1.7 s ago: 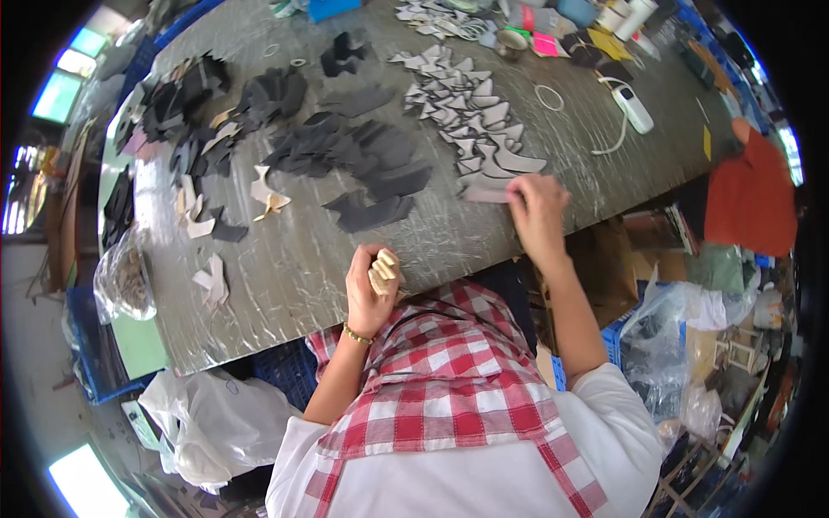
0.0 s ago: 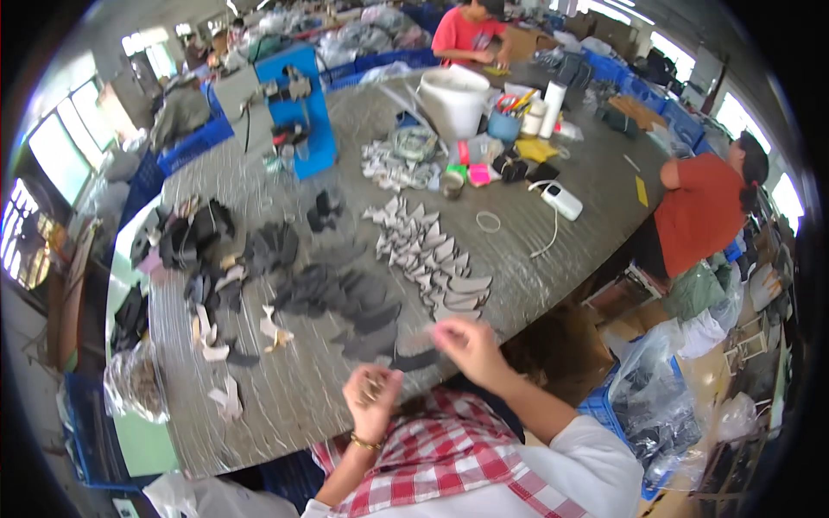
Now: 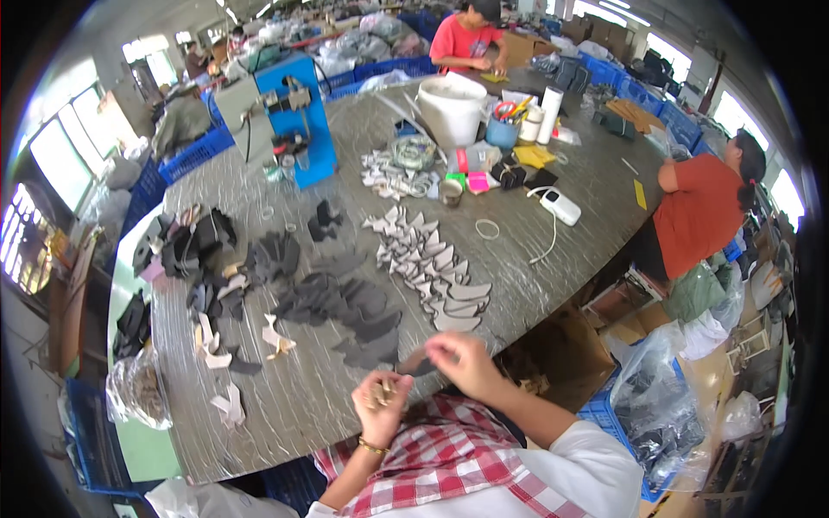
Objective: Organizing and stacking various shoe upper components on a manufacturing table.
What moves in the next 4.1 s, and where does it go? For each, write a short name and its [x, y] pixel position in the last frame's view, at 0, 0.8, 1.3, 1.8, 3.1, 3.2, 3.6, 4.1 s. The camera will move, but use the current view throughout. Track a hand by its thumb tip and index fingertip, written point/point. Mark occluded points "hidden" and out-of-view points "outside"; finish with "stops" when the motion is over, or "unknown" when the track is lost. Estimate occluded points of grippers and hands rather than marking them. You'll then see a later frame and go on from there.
bundle of paper-backed fabric pieces: [381, 392] [406, 385] [402, 387] [431, 411] [417, 403] [418, 403] [427, 410] [397, 393]
light grey adhesive fabric piece: hidden [434, 368] [449, 362] [450, 394] [431, 380] [432, 380] [434, 380] [437, 365]
tan backing paper: hidden [441, 367] [543, 359] hidden hidden hidden hidden hidden
left hand: [407, 380]/[398, 382] [433, 376]/[431, 370] [427, 378]/[426, 381] [443, 402]/[441, 386] [411, 403]/[406, 390] [411, 403]/[406, 390] [413, 401]/[412, 383] [409, 395]/[396, 369]
right hand: [430, 355]/[431, 349] [444, 378]/[444, 378] [561, 361]/[569, 345] [454, 395]/[458, 389] [449, 381]/[460, 381] [449, 382]/[459, 381] [452, 379]/[465, 370] [459, 360]/[462, 354]

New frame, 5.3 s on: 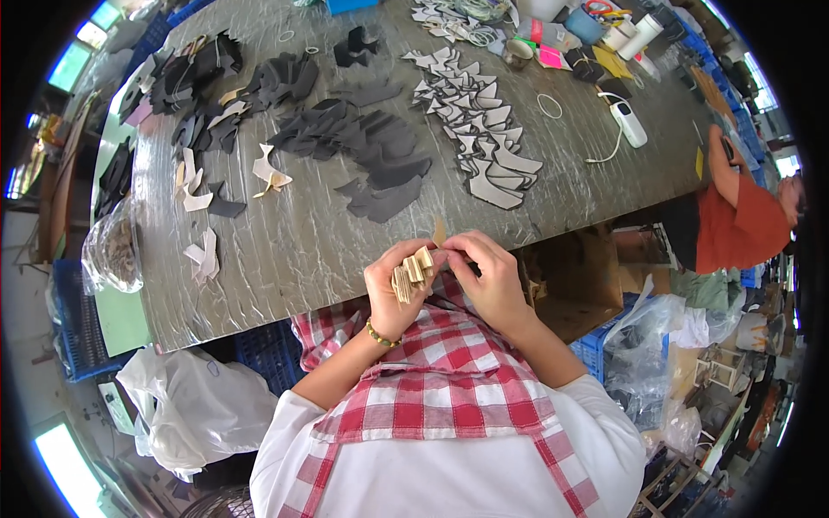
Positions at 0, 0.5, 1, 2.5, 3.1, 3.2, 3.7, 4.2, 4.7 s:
bundle of paper-backed fabric pieces: [411, 273] [399, 279] [397, 264] [384, 282] [405, 282] [409, 283] [411, 279] [415, 275] [368, 256]
light grey adhesive fabric piece: [437, 254] [439, 264] [449, 247] [442, 267] [430, 256] [429, 255] [430, 257] [429, 255] [465, 185]
tan backing paper: [439, 234] [449, 260] [561, 266] hidden hidden hidden hidden hidden hidden
left hand: [437, 257]/[430, 247] [437, 270]/[433, 264] [429, 256]/[429, 258] [413, 279]/[412, 277] [406, 283]/[398, 263] [407, 283]/[398, 266] [404, 282]/[397, 264] [397, 283]/[397, 231] [394, 259]/[382, 237]
right hand: [450, 256]/[450, 246] [454, 272]/[454, 269] [572, 264]/[574, 260] [470, 273]/[470, 274] [452, 258]/[463, 261] [451, 258]/[462, 261] [449, 261]/[461, 264] [451, 258]/[451, 247] [473, 189]/[496, 148]

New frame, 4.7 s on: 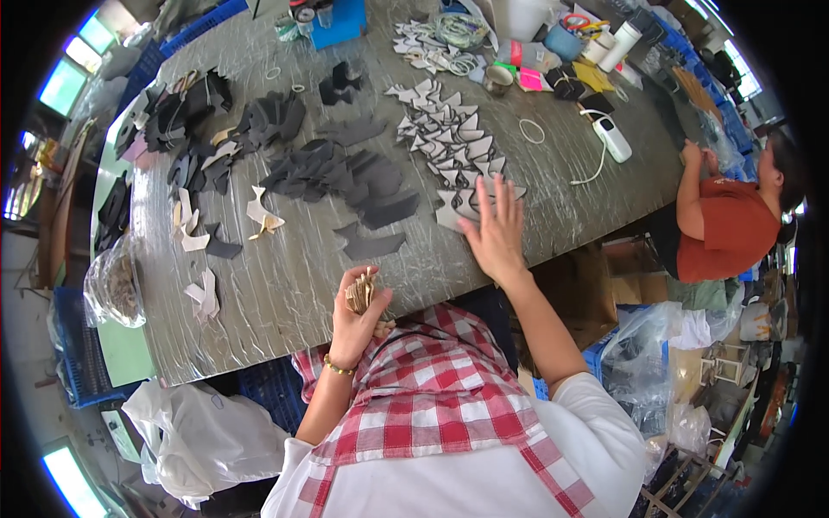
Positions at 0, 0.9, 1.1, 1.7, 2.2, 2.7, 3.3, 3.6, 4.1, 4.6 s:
bundle of paper-backed fabric pieces: [361, 294] [377, 279] [382, 283] [398, 306] [395, 299] [376, 298] [380, 287] [380, 317] [391, 310] [398, 315]
pile of laminated shoe pieces: [453, 145] [442, 118] stops
light grey adhesive fabric piece: [452, 219] [433, 155] stops
dark shoe upper piece: [369, 245] [369, 245] [369, 245] [369, 245] [369, 245] [369, 245] [370, 246] [398, 275] stops
light grey adhesive fabric piece: hidden [396, 264] [401, 270] [420, 286] [436, 295] [417, 274] [451, 253] [442, 283] [425, 292] [424, 292]
tan backing paper: hidden hidden hidden [432, 269] [462, 283] [532, 292] hidden hidden hidden hidden
left hand: [386, 296]/[374, 274] [407, 282]/[402, 271] [413, 282]/[408, 271] [427, 290]/[417, 282] [424, 299]/[429, 301] [404, 286]/[401, 289] [367, 292]/[358, 253] [413, 319]/[404, 299] [394, 303]/[388, 294] [396, 313]/[390, 298]
right hand: [461, 221]/[481, 179] [409, 268]/[406, 247] [417, 270]/[416, 262] [436, 291]/[435, 280] [470, 288]/[465, 285] [544, 284]/[553, 271] [474, 271]/[479, 266] [475, 286]/[476, 288] [446, 298]/[453, 300] [443, 298]/[454, 302]

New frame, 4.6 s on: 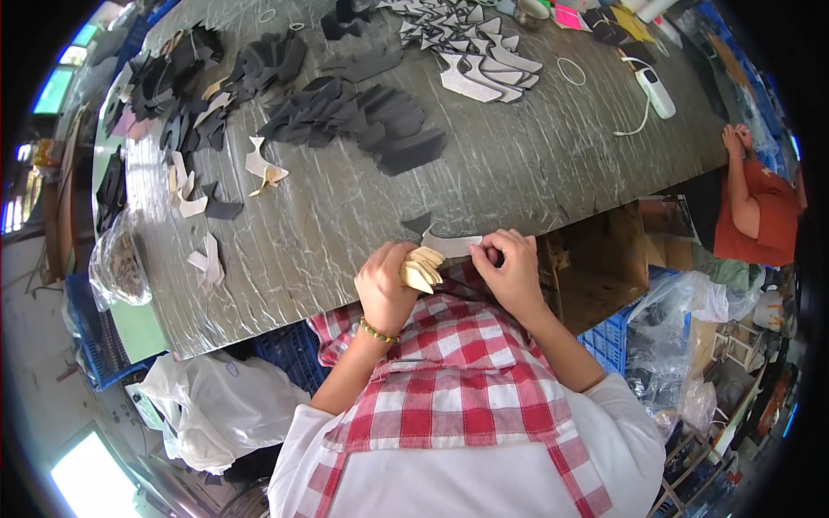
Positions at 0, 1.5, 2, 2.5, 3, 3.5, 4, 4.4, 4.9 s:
bundle of paper-backed fabric pieces: [421, 269] [392, 240] [420, 263] [434, 287] [429, 270] [414, 260] [417, 213] [429, 279] [403, 275]
light grey adhesive fabric piece: [451, 245] [501, 111] stops
dark shoe upper piece: [412, 155] [412, 155] [412, 155] [412, 155] [412, 155] [412, 155] [412, 153] [429, 232] [441, 233]
light grey adhesive fabric piece: hidden [417, 228] [448, 239] [465, 267] [489, 257] [469, 232] [487, 203] [481, 227] [455, 248]
tan backing paper: hidden hidden hidden [470, 254] [525, 233] hidden hidden hidden hidden
left hand: [419, 267]/[412, 250] [425, 239]/[422, 228] [452, 243]/[440, 237] [464, 265]/[461, 254] [462, 265]/[462, 263] [448, 249]/[439, 251] [403, 210]/[405, 167] [435, 274]/[434, 239] [424, 259]/[417, 263]
right hand: [472, 251]/[483, 255] [435, 228]/[433, 216] [463, 239]/[463, 230] [467, 267]/[474, 265] [542, 232]/[531, 231] [560, 233]/[572, 220] [512, 214]/[516, 212] [516, 224]/[517, 226] [485, 245]/[488, 248]

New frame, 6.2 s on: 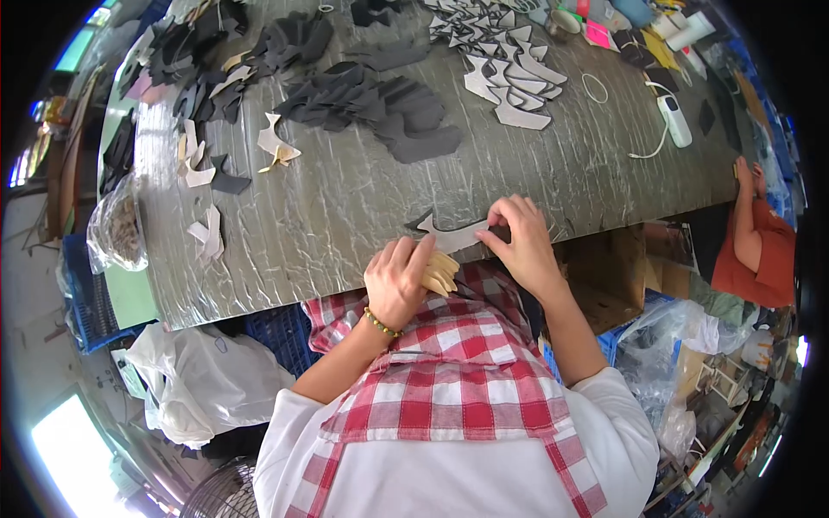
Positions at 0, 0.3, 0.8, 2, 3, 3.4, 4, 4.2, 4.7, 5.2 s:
bundle of paper-backed fabric pieces: [439, 273] [436, 258] [410, 237] [422, 261] [428, 247] [437, 237] [400, 263] [427, 265] [430, 261] [437, 266]
light grey adhesive fabric piece: [455, 238] [456, 233] [521, 133] stops
dark shoe upper piece: [426, 146] [426, 146] [426, 146] [426, 146] [426, 146] [443, 182] [455, 225] stops
light grey adhesive fabric piece: hidden hidden hidden [462, 263] [446, 193] [529, 194] [460, 249] [458, 239] stops
left hand: [423, 266]/[426, 239] [420, 259]/[421, 213] [435, 233]/[446, 224] [455, 261]/[455, 258] [454, 232]/[445, 225] [416, 236]/[430, 191] [431, 254]/[423, 252] [427, 262]/[421, 245] [425, 258]/[420, 243] [422, 261]/[430, 220]
right hand: [482, 233]/[495, 226] [480, 231]/[483, 221] [484, 178]/[489, 156] [469, 274]/[477, 270] [464, 241]/[468, 233] [553, 214]/[559, 214] [492, 250]/[491, 255] [483, 239]/[493, 243] [479, 239]/[489, 241] [475, 236]/[487, 224]

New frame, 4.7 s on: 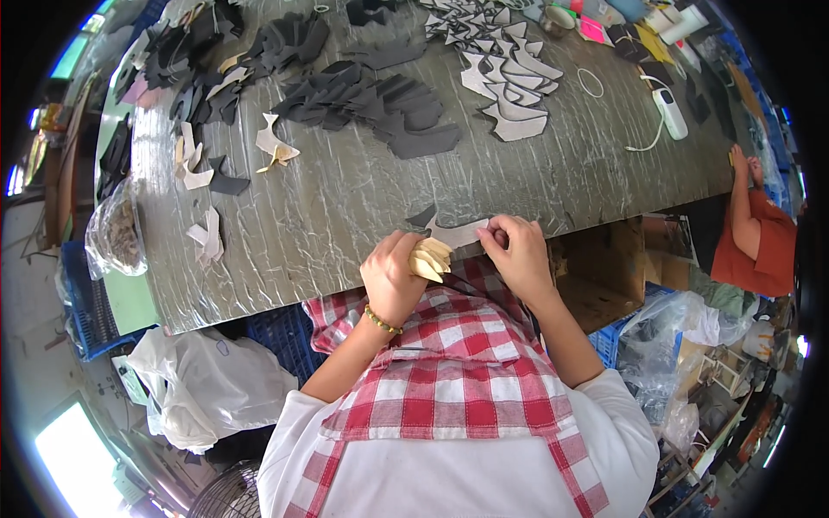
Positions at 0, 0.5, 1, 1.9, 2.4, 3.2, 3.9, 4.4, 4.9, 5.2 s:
bundle of paper-backed fabric pieces: [431, 259] [438, 264] [427, 260] [469, 241] [470, 241] [470, 240] [422, 214] [410, 222] [397, 223] [401, 231]
dark shoe upper piece: [427, 216] [427, 216] [471, 205] [442, 199] [442, 199] [449, 194] [486, 200] hidden hidden hidden
light grey adhesive fabric piece: [457, 234] [454, 234] [476, 199] [460, 194] [461, 194] [463, 190] [476, 196] [519, 124] stops
left hand: [426, 256]/[420, 241] [423, 259]/[430, 218] [427, 262]/[430, 229] [441, 239]/[467, 198] [442, 238]/[469, 197] [445, 237]/[472, 198] [436, 213]/[436, 191] [433, 220]/[442, 210] [425, 216]/[416, 217] [432, 218]/[426, 218]
right hand: [480, 235]/[490, 238] [476, 232]/[487, 220] [503, 198]/[506, 193] [463, 184]/[467, 175] [466, 185]/[464, 175] [467, 174]/[470, 168] [489, 200]/[494, 182] [445, 195]/[449, 177] [454, 203]/[452, 198] [456, 216]/[457, 205]

